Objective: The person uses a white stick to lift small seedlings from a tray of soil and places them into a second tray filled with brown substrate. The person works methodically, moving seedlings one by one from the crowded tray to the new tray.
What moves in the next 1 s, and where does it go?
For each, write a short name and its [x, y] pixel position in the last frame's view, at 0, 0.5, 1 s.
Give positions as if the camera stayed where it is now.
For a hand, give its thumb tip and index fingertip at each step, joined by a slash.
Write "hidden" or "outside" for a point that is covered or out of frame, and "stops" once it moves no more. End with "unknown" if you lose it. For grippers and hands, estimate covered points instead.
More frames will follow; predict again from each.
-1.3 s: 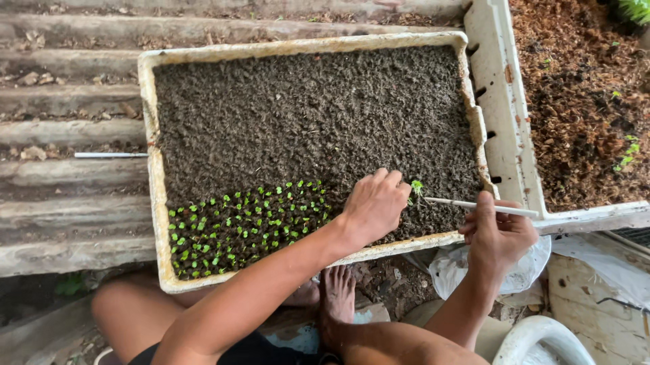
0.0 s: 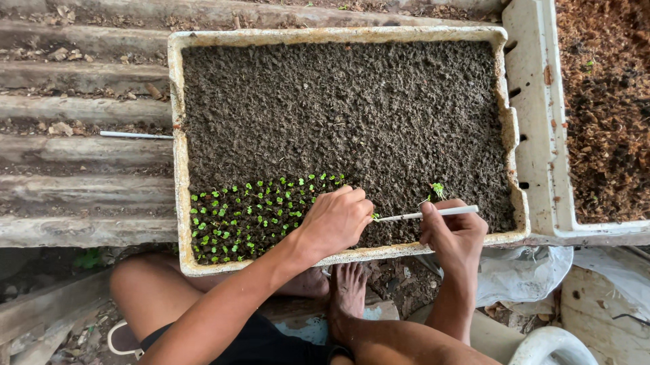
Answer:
left hand: [369, 216]/[361, 219] [370, 218]/[363, 223] [379, 216]/[374, 220]

